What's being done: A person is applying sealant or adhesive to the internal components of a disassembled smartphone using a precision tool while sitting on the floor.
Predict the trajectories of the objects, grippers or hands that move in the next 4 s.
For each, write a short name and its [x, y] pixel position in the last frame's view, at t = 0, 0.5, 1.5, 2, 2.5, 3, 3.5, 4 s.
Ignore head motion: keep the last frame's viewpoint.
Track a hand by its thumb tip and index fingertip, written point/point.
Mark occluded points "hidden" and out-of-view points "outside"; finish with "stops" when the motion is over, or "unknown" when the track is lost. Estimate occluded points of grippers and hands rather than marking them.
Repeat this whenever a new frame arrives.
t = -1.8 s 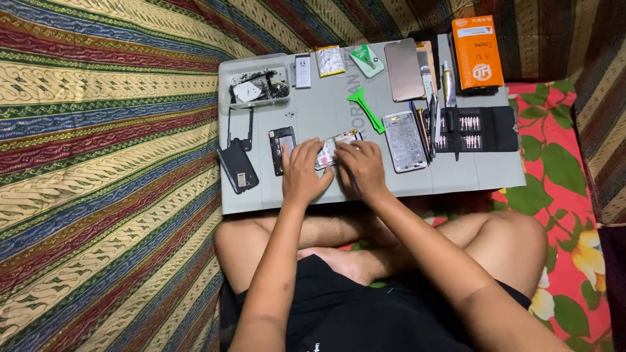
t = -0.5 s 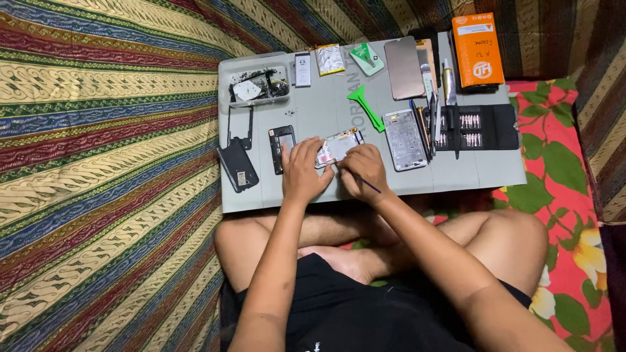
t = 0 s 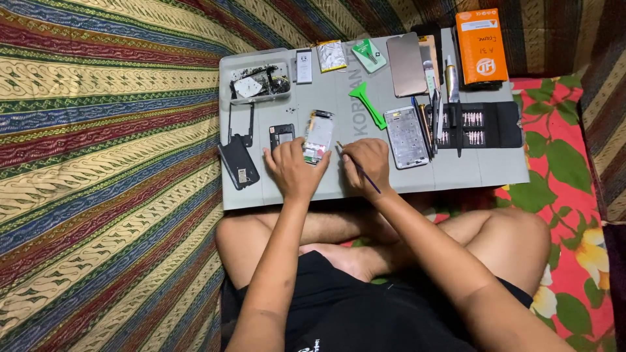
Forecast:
white phone chassis with circuit board: [317, 137] [298, 125] stops
black phone midframe with white label: [283, 142] [281, 149] [321, 143] [339, 144] stops
thin dark-handled brush: [359, 168] [345, 167] [366, 166] [372, 163] [369, 166] [359, 161] [362, 157] [363, 156]
left hand: [327, 153]/[303, 140] [293, 156]/[275, 144] [320, 142]/[298, 120] [341, 141]/[326, 127] [350, 169]/[336, 138] [345, 171]/[337, 138] stops
right hand: [341, 154]/[342, 153] [330, 156]/[332, 147] [352, 144]/[347, 129] [359, 144]/[353, 136] [352, 147]/[349, 144] [345, 151]/[341, 144] [347, 146]/[345, 141] [350, 144]/[348, 140]

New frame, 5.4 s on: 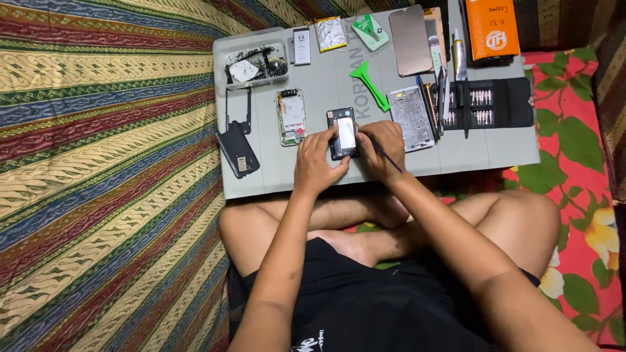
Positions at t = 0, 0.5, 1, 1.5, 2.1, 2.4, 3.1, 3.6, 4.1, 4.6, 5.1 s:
thin dark-handled brush: [379, 150] [357, 123] stops
metal tweezers: [446, 95] [446, 95] [446, 95] [442, 84] [449, 82] [447, 83] [359, 128] [348, 120] [348, 119] [351, 134] [354, 143]
right hand: [357, 134]/[358, 130] [374, 117]/[359, 93] [375, 119]/[376, 99] [441, 94]/[442, 87] [449, 95]/[454, 93] [450, 99]/[452, 98] [361, 133]/[360, 124] [356, 124]/[354, 125] [355, 122]/[352, 125] [363, 137]/[354, 135] [367, 145]/[358, 143]

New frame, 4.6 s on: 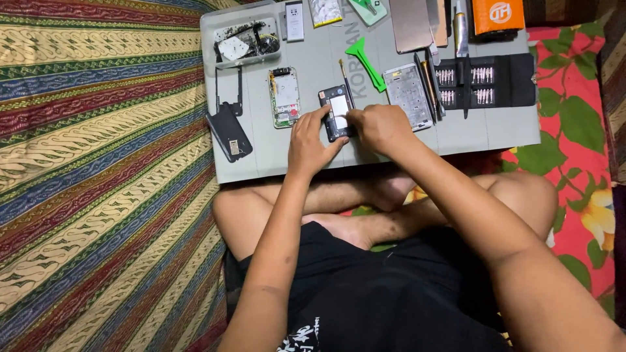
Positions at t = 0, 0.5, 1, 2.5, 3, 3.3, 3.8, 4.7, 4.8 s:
metal tweezers: [347, 115] [351, 125] [349, 124] [345, 116] [335, 117] stops
left hand: [348, 141]/[328, 109] [347, 140]/[328, 109] [346, 140]/[329, 109] [319, 131]/[311, 100] [320, 131]/[312, 100] stops
right hand: [361, 120]/[352, 119] [365, 128]/[355, 126] [359, 119]/[362, 124] [351, 123]/[346, 111] [341, 126]/[339, 118] [339, 125]/[338, 121] stops

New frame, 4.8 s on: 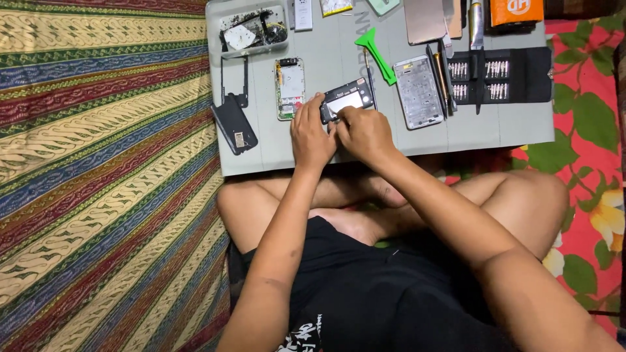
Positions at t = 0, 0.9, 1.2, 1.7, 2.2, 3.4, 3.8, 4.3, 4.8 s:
metal tweezers: [339, 115] [364, 107] [354, 107] [351, 113] [351, 116] [348, 120] stops
right hand: [344, 119]/[341, 117] [361, 118]/[361, 109] [352, 113]/[350, 106] [344, 116]/[343, 109] [344, 116]/[340, 112] [343, 120]/[338, 118] [343, 119]/[338, 121] stops

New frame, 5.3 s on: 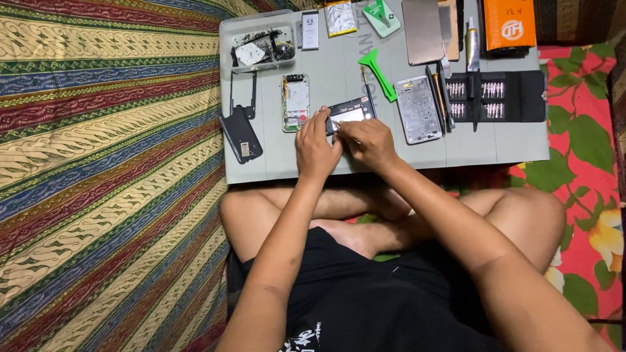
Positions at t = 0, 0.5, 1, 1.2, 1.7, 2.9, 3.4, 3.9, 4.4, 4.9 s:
metal tweezers: [350, 133] [356, 126] [363, 124] [363, 125] [360, 128] [357, 128] stops
right hand: [343, 131]/[337, 133] [347, 126]/[347, 125] [352, 122]/[351, 124] [350, 122]/[350, 123] [348, 124]/[349, 125] stops

